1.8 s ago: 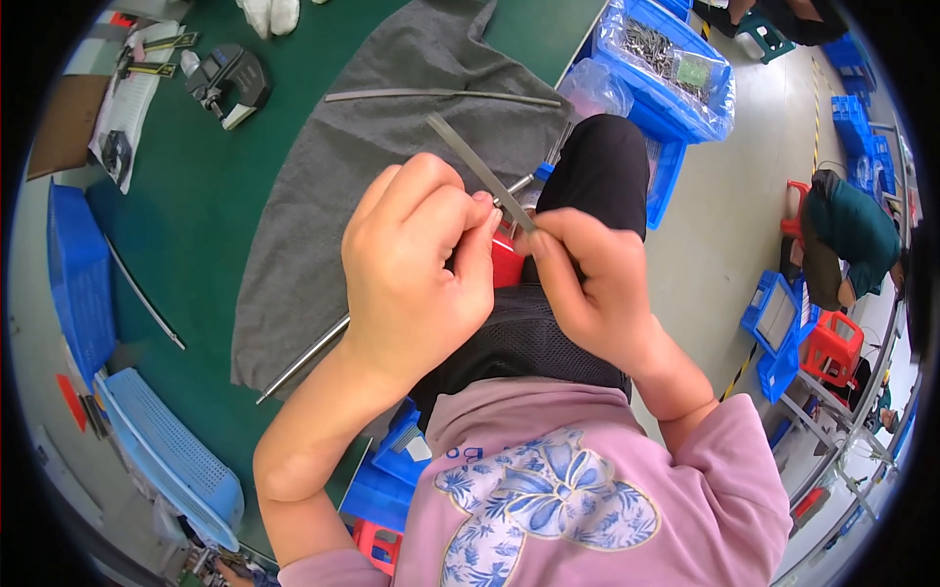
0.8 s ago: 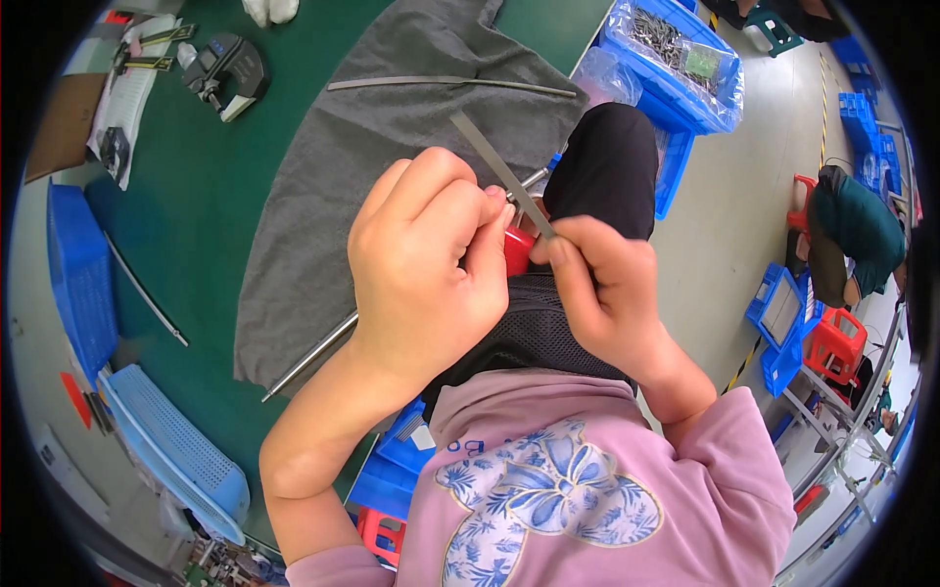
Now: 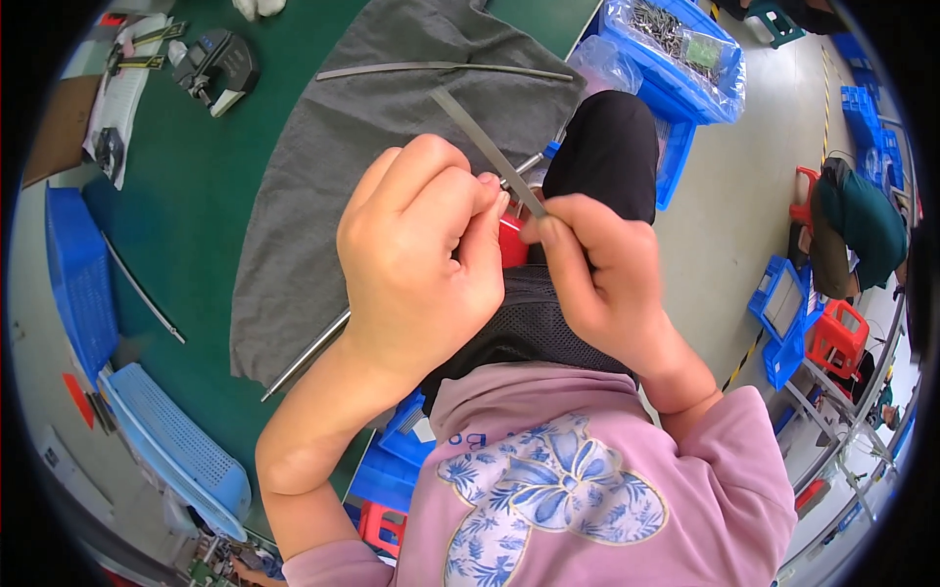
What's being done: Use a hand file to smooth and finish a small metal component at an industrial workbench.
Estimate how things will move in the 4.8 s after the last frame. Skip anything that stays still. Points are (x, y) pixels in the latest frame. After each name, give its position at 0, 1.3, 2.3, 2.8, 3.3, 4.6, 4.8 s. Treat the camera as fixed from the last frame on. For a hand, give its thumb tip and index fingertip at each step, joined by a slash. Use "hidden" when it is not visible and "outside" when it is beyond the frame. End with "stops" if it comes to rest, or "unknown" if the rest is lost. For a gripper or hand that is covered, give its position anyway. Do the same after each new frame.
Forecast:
flat metal hand file: (492, 154) (506, 165) (479, 146) (490, 154) (507, 174) (492, 162) (505, 177)
right hand: (540, 228)/(535, 227) (553, 237)/(545, 237) (533, 221)/(530, 223) (544, 228)/(537, 231) (549, 244)/(552, 249) (540, 235)/(539, 239) (543, 246)/(544, 254)

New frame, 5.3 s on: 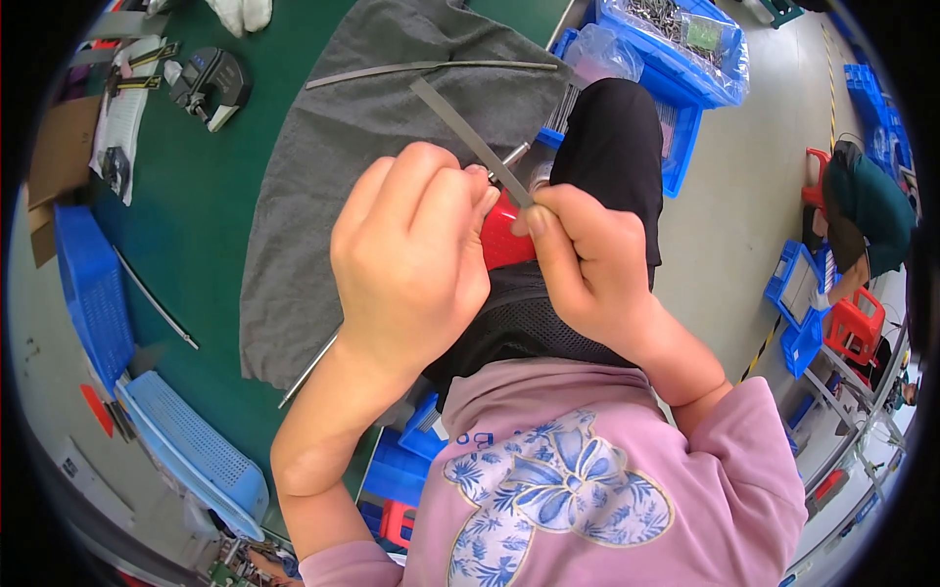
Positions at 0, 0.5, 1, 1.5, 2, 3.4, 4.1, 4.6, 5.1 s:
flat metal hand file: (477, 145) (474, 143) (496, 165) (506, 130) (497, 148) (556, 87) (638, 98) (696, 131) (709, 136)
steel rod with collar: (404, 263) (404, 262) (406, 263) (402, 264) (403, 262) (402, 270) (398, 337) (384, 356) (383, 357)
left hand: (479, 195)/(471, 187) (479, 195)/(474, 184) (478, 193)/(469, 191) (480, 187)/(460, 197) (481, 194)/(465, 196) (470, 204)/(462, 207) (485, 297)/(496, 276) (502, 328)/(507, 311) (513, 332)/(507, 324)
right hand: (521, 220)/(523, 223) (524, 218)/(526, 221) (537, 230)/(536, 235) (552, 215)/(542, 221) (549, 223)/(540, 235) (514, 156)/(533, 157) (568, 250)/(572, 230) (593, 303)/(598, 278) (599, 312)/(601, 284)

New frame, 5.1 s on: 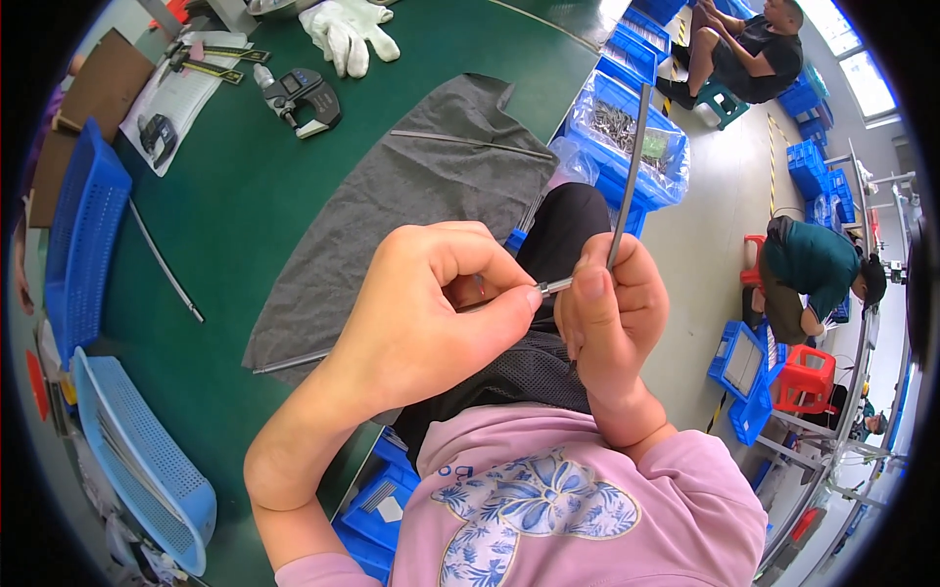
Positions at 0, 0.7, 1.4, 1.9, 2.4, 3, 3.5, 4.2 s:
flat metal hand file: (633, 179) (630, 177) (603, 176) (596, 180) (540, 241) (642, 53) (621, 32) hidden
steel rod with collar: (423, 326) (416, 322) (399, 336) (392, 328) (372, 264) (531, 27) (529, 7) outside
left hand: (525, 303)/(518, 305) (522, 299)/(516, 301) (508, 302)/(504, 298) (500, 297)/(503, 290) (524, 313)/(513, 311) (167, 280)/(151, 290) (139, 516)/(158, 527) (156, 481)/(159, 481)
right hand: (582, 279)/(580, 270) (582, 276)/(577, 270) (567, 266)/(558, 266) (568, 252)/(559, 262) (562, 292)/(547, 308) (626, 80)/(614, 90) (607, 46)/(597, 60) (612, 27)/(613, 46)

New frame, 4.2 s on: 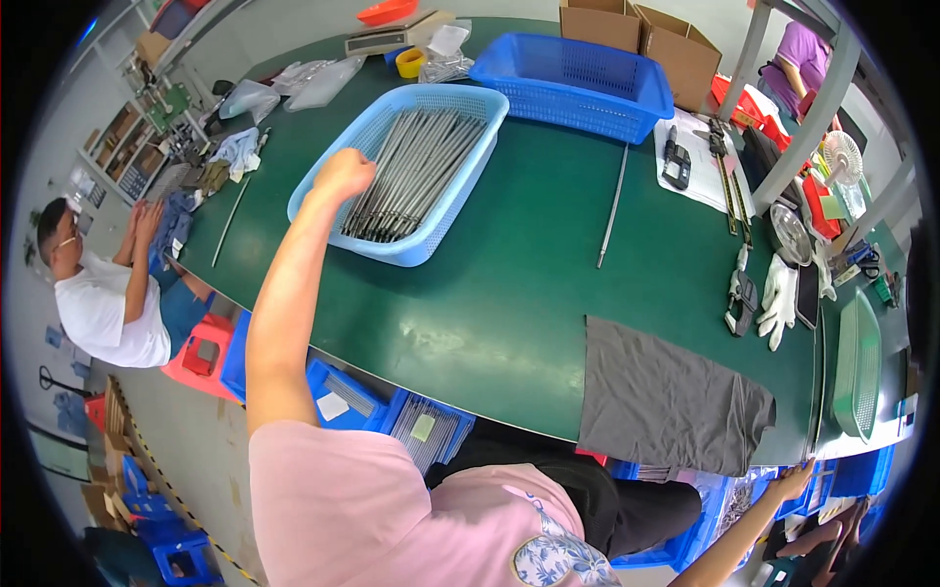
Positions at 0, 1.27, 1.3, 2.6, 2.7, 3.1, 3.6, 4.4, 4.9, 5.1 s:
flat metal hand file: hidden (729, 528) (732, 525) (732, 476) (737, 478) (745, 477) (743, 469) (721, 472) (697, 455) (696, 456)
steel rod with collar: hidden (346, 140) (343, 130) (683, 426) (687, 429) (694, 431) (688, 424) (674, 415) stops
left hand: (369, 170)/(363, 171) (354, 128)/(349, 136) (355, 116)/(350, 124) (674, 456)/(700, 451) (678, 458)/(700, 455) (684, 457)/(704, 457) (684, 450)/(703, 449) (688, 451)/(696, 449) stops
right hand: (815, 458)/(802, 467) (720, 518)/(712, 521) (720, 518)/(712, 521) (715, 479)/(693, 482) (718, 484)/(696, 486) (727, 483)/(699, 489) (722, 475)/(697, 481) (699, 487)/(675, 486) (675, 481)/(659, 479) (674, 480)/(656, 483)

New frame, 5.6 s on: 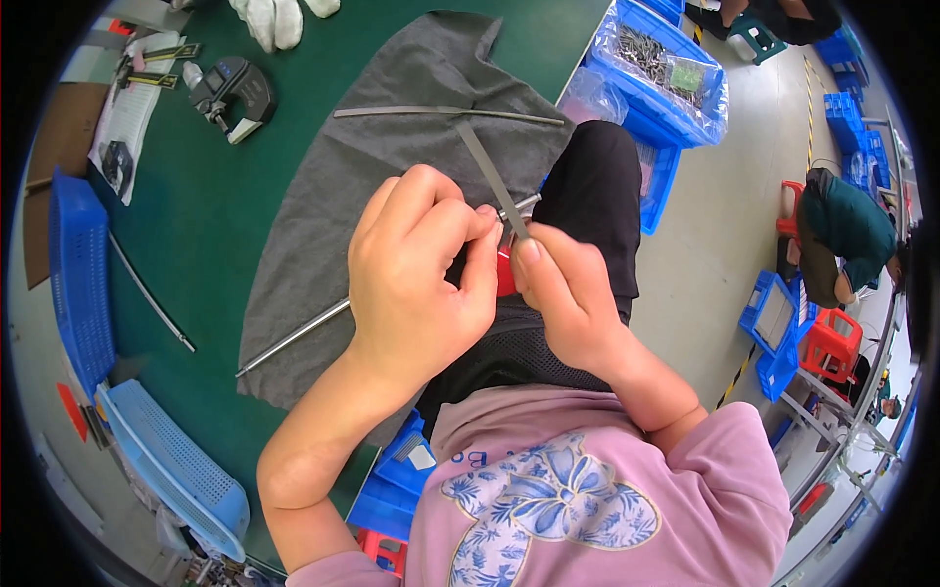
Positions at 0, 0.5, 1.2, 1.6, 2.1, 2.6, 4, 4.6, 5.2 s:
flat metal hand file: (495, 182) (501, 198) (484, 168) (501, 192) (533, 192) (497, 191) (582, 164) (503, 184) (546, 189)
right hand: (519, 250)/(518, 278) (524, 260)/(521, 290) (519, 244)/(516, 275) (526, 258)/(524, 290) (565, 251)/(542, 284) (536, 246)/(525, 283) (596, 239)/(595, 178) (551, 265)/(515, 215) (571, 267)/(548, 223)

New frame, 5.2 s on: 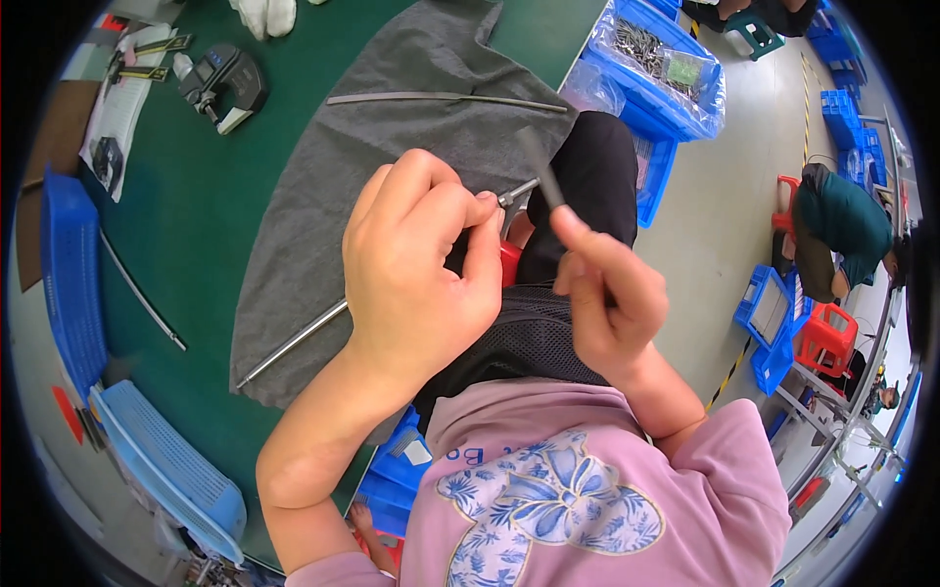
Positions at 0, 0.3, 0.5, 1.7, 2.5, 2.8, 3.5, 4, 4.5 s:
flat metal hand file: (546, 179) (515, 193) (511, 197) (502, 178) (498, 174) (500, 175) (505, 184) (494, 159) (478, 148)
left hand: (483, 210)/(473, 221) (477, 211)/(474, 210) (477, 210)/(476, 207) (473, 207)/(470, 201) stops
right hand: (572, 260)/(550, 214) (557, 262)/(533, 220) (559, 261)/(527, 226) (533, 254)/(514, 209) (538, 248)/(508, 204) (534, 251)/(507, 203) (529, 247)/(505, 207) (525, 238)/(502, 195) (530, 220)/(504, 182)

